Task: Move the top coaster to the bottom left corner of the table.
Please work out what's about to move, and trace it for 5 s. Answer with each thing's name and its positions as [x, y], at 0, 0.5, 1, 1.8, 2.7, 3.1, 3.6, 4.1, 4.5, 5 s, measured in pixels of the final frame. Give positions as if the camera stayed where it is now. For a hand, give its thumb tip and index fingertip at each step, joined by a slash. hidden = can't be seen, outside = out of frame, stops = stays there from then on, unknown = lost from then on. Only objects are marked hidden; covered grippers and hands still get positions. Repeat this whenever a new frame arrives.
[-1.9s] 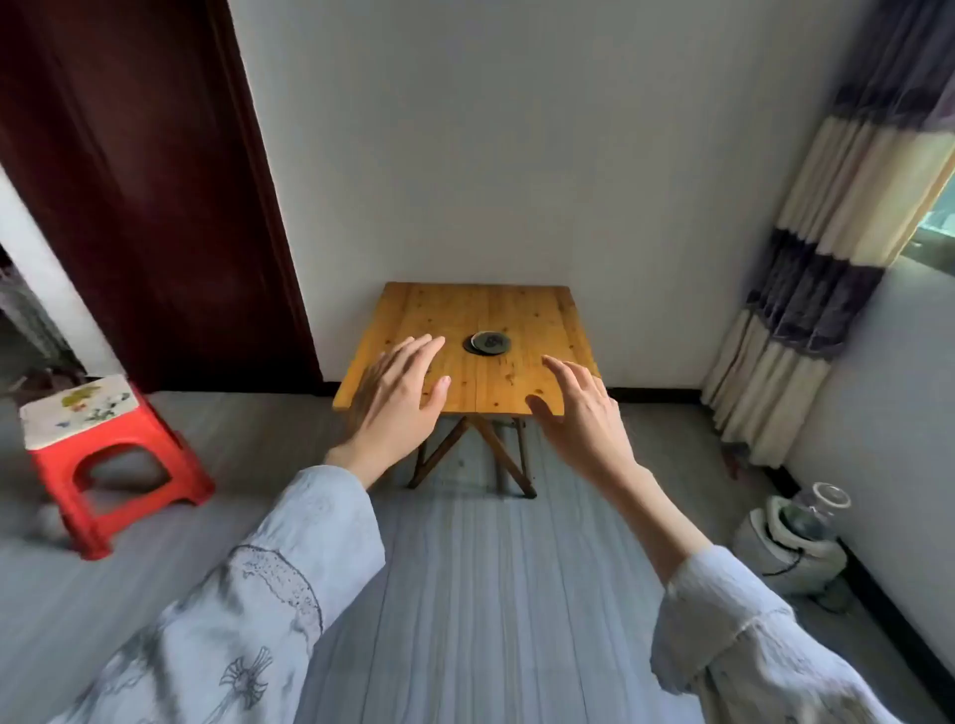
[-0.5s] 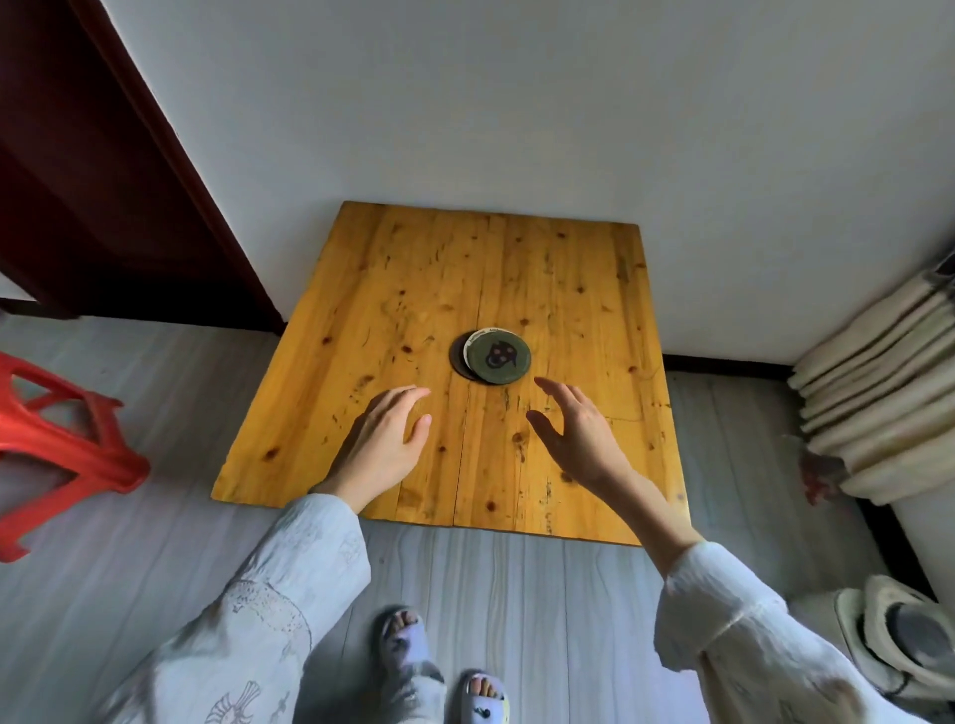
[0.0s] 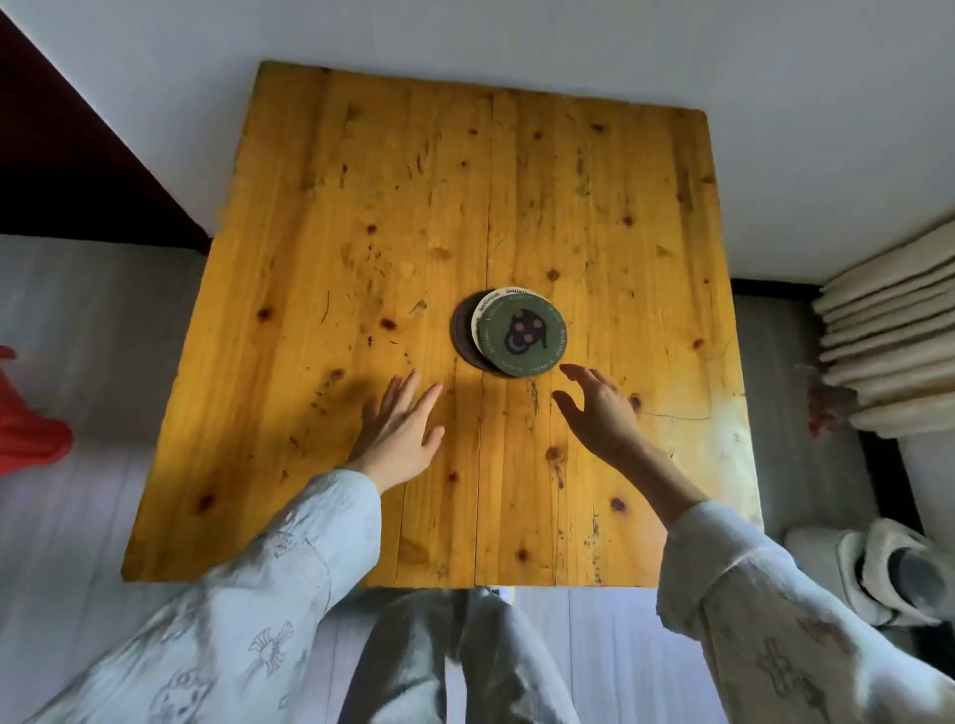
green teapot coaster: [522, 333] [511, 334] [514, 420] [482, 529] stops
cream spotted-mug coaster: [480, 313] [480, 313] [480, 313] [480, 313] [521, 323] [509, 346] [320, 434] outside outside [81, 272]
left hand: [442, 424]/[439, 378] [451, 449]/[437, 379] [453, 428]/[443, 387] [442, 520]/[446, 490] [481, 333]/[467, 305] [468, 340]/[464, 323] [249, 440]/[248, 415] outside outside outside/[41, 226]
right hand: [555, 391]/[562, 362] [507, 351]/[514, 288] [528, 377]/[518, 371] [529, 511]/[516, 506] [564, 331]/[560, 324] [554, 348]/[545, 350] [391, 408]/[384, 398] outside outside [140, 286]/[148, 280]

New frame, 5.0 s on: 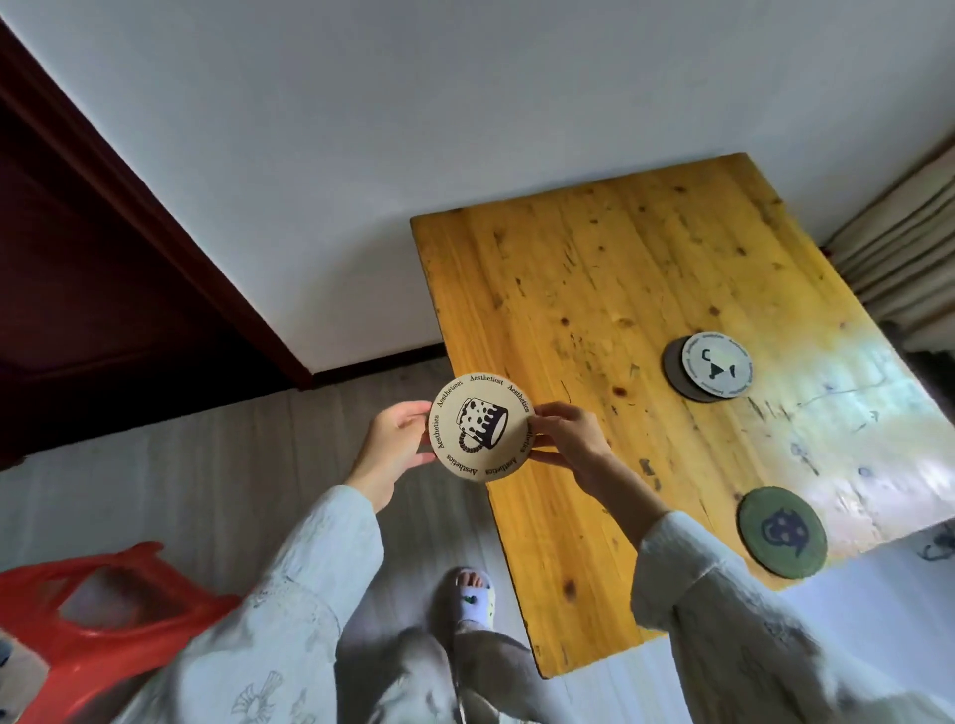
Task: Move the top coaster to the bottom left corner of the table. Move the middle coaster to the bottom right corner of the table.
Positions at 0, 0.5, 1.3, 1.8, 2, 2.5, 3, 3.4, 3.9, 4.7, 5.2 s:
cream spotted-mug coaster: [482, 427] [494, 387] [492, 380] [489, 372] stops
pale gray lettered coaster: [716, 364] [716, 364] [716, 364] [716, 364] [716, 364] [716, 364] [716, 364] [716, 364] [716, 364] [717, 366] [820, 398]
left hand: [417, 418]/[435, 403] [462, 364]/[467, 360] [457, 363]/[463, 354] [459, 354]/[462, 345] [460, 351]/[461, 338] [559, 385]/[570, 380] [865, 591]/[875, 586] [849, 540]/[854, 533] [830, 393]/[827, 381] [708, 372]/[680, 364] [791, 394]/[780, 380]
right hand: [530, 422]/[523, 417] [529, 386]/[530, 386] [528, 374]/[525, 379] [520, 367]/[525, 370] [526, 368]/[534, 371] [699, 416]/[677, 417] outside outside [953, 385]/[919, 393] [756, 350]/[741, 346] [856, 383]/[860, 381]

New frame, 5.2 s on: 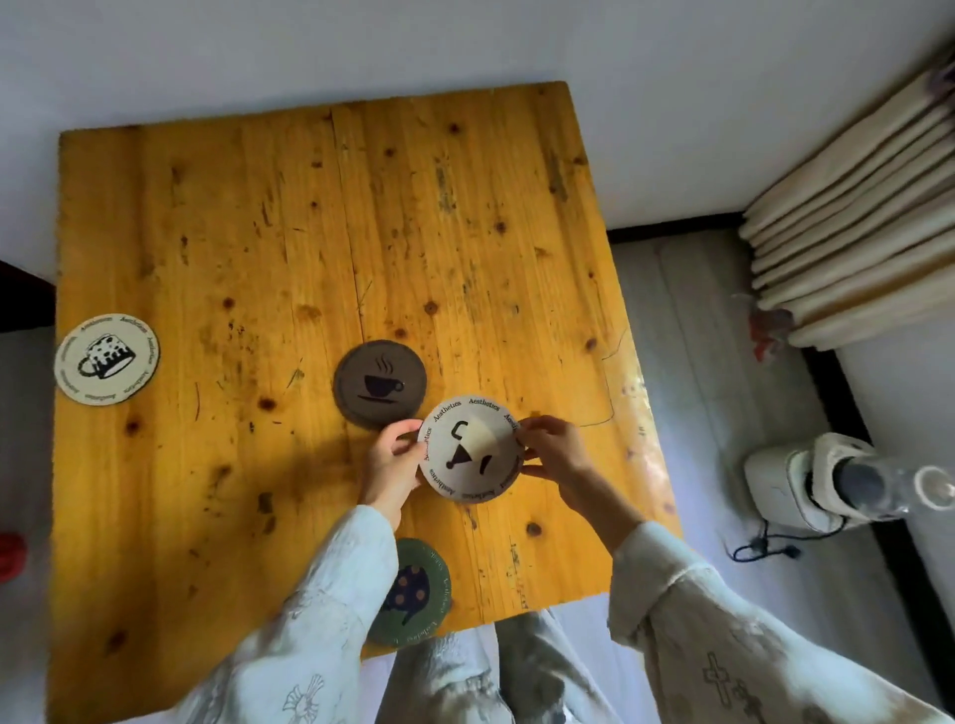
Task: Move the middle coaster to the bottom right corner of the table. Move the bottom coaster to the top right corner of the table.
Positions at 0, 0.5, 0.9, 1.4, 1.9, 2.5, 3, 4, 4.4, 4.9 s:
pale gray lettered coaster: [470, 448] [663, 466] [802, 458] [683, 347] [588, 325] [564, 323] [559, 322] [590, 321] [590, 321] hidden
brown coffee-cup coaster: [379, 384] [379, 384] [379, 384] [379, 384] [379, 384] [379, 384] [379, 384] [381, 385] [393, 325] [367, 162]
left hand: [422, 442]/[425, 421] [650, 465]/[641, 445] [817, 473]/[806, 447] [687, 361]/[673, 341] [591, 334]/[573, 333] [571, 330]/[558, 321] [584, 331]/[565, 327] [374, 413]/[345, 425] [379, 353]/[359, 349] [338, 170]/[320, 170]
right hand: [517, 435]/[514, 435] [753, 464]/[764, 470] [926, 458]/[949, 464] [778, 308]/[762, 305] [643, 273]/[628, 274] [605, 267]/[595, 277] [614, 258]/[606, 274] [400, 355]/[390, 356] [405, 287]/[400, 287] [387, 127]/[382, 130]

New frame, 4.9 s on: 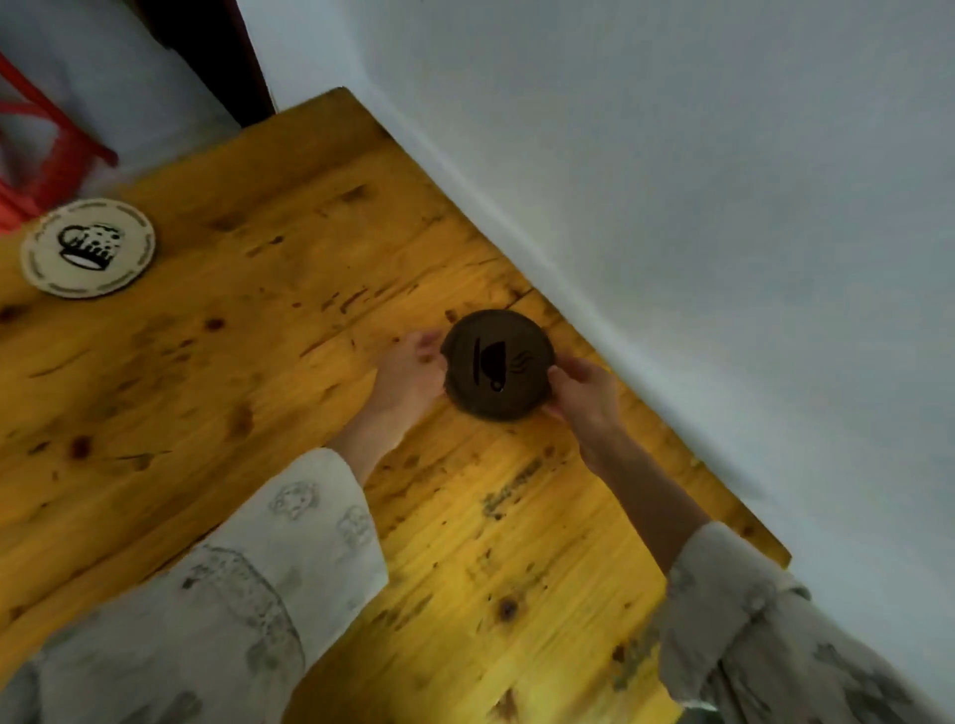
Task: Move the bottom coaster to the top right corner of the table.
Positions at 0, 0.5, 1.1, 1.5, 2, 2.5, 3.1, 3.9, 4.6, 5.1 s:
brown coffee-cup coaster: [498, 364] [515, 328] [503, 340] [506, 341] [503, 338] [503, 334] stops
left hand: [444, 350]/[440, 327] [465, 330]/[468, 298] [433, 349]/[440, 335] [459, 331]/[464, 286] [453, 330]/[458, 282] [486, 375]/[448, 313] [499, 383]/[454, 302] [491, 387]/[443, 311] outside/[367, 721] outside
right hand: [547, 368]/[547, 358] [573, 335]/[569, 325] [560, 313]/[550, 295] [546, 360]/[550, 343] [555, 367]/[553, 353] [563, 339]/[558, 314] [536, 378]/[545, 336] [542, 396]/[554, 347] outside outside

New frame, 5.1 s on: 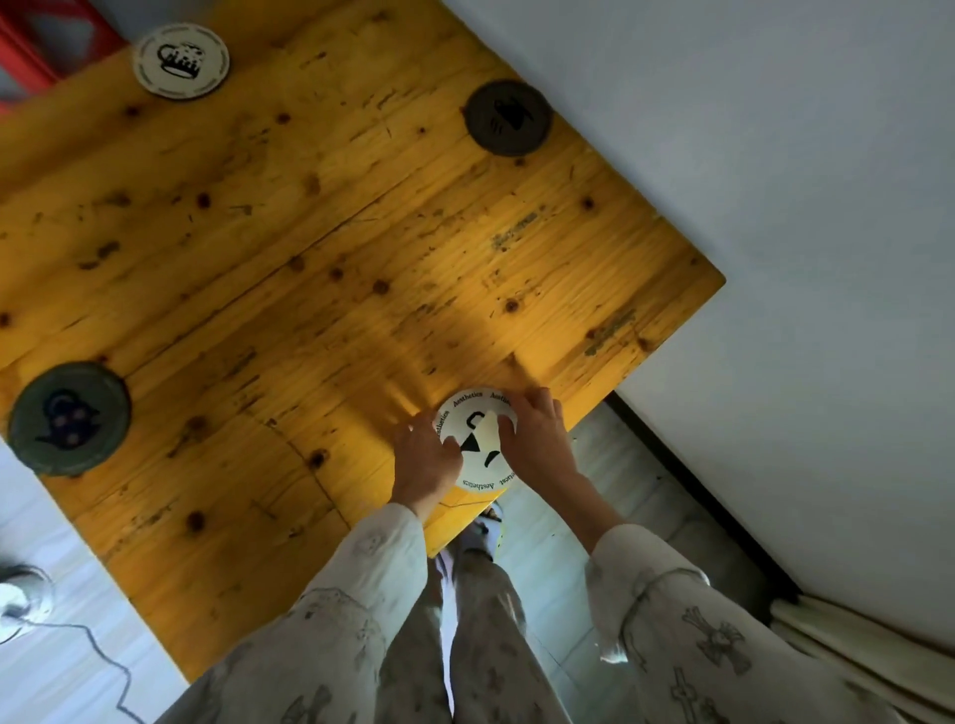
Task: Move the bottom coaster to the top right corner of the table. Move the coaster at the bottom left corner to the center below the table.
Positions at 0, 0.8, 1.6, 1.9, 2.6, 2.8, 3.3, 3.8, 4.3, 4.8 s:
left hand: [449, 438]/[433, 417] [427, 455]/[424, 424] [429, 460]/[427, 428] [406, 441]/[403, 417] outside outside outside outside [27, 382]/[84, 373] [38, 363]/[90, 361]
right hand: [502, 417]/[507, 391] [512, 412]/[507, 399] [522, 426]/[516, 428] [506, 412]/[507, 403] [151, 485]/[174, 461] [44, 521]/[79, 496] [104, 425]/[121, 411] [94, 411]/[128, 383] [85, 453]/[116, 436] [66, 454]/[112, 432]

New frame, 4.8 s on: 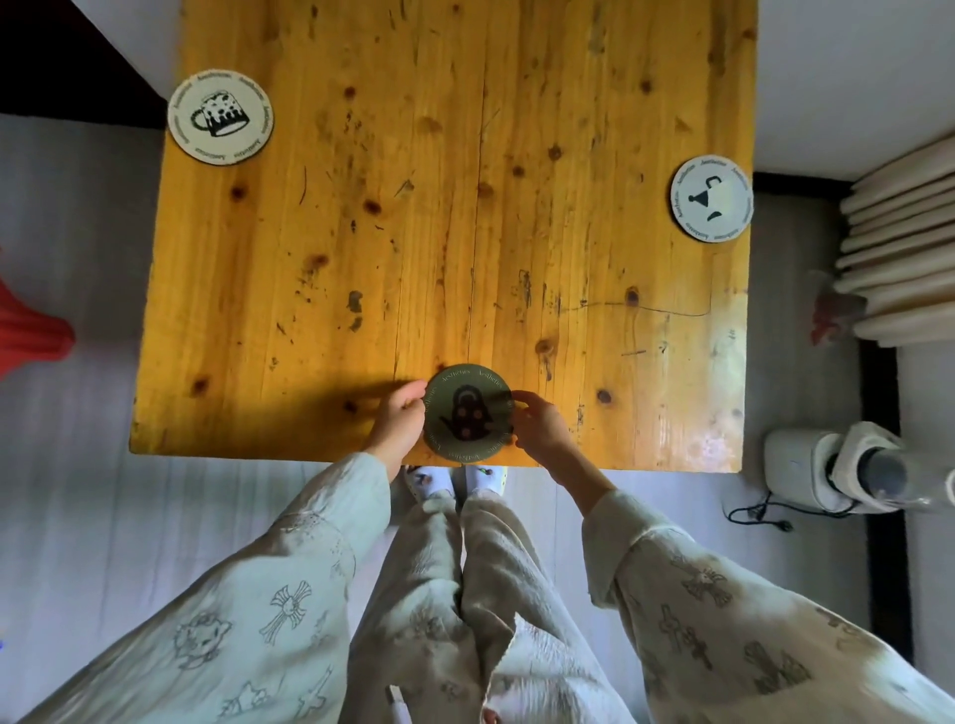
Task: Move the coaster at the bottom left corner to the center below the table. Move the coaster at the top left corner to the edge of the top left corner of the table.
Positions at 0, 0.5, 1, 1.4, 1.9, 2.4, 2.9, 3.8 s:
cream spotted-mug coaster: [219, 116] [219, 116] [219, 116] [219, 116] [219, 116] [219, 116] [227, 119] [217, 148]
left hand: [415, 403]/[428, 382] [424, 405]/[434, 380] [427, 406]/[437, 378] [400, 371]/[395, 345] [188, 248]/[207, 225] [144, 165]/[150, 138] [210, 111]/[209, 68] [168, 167]/[171, 125]
right hand: [519, 417]/[505, 397] [521, 416]/[508, 404] [518, 418]/[509, 408] [533, 376]/[527, 385] [318, 191]/[318, 198] [220, 136]/[232, 124] [235, 163]/[240, 133] [243, 165]/[243, 117]

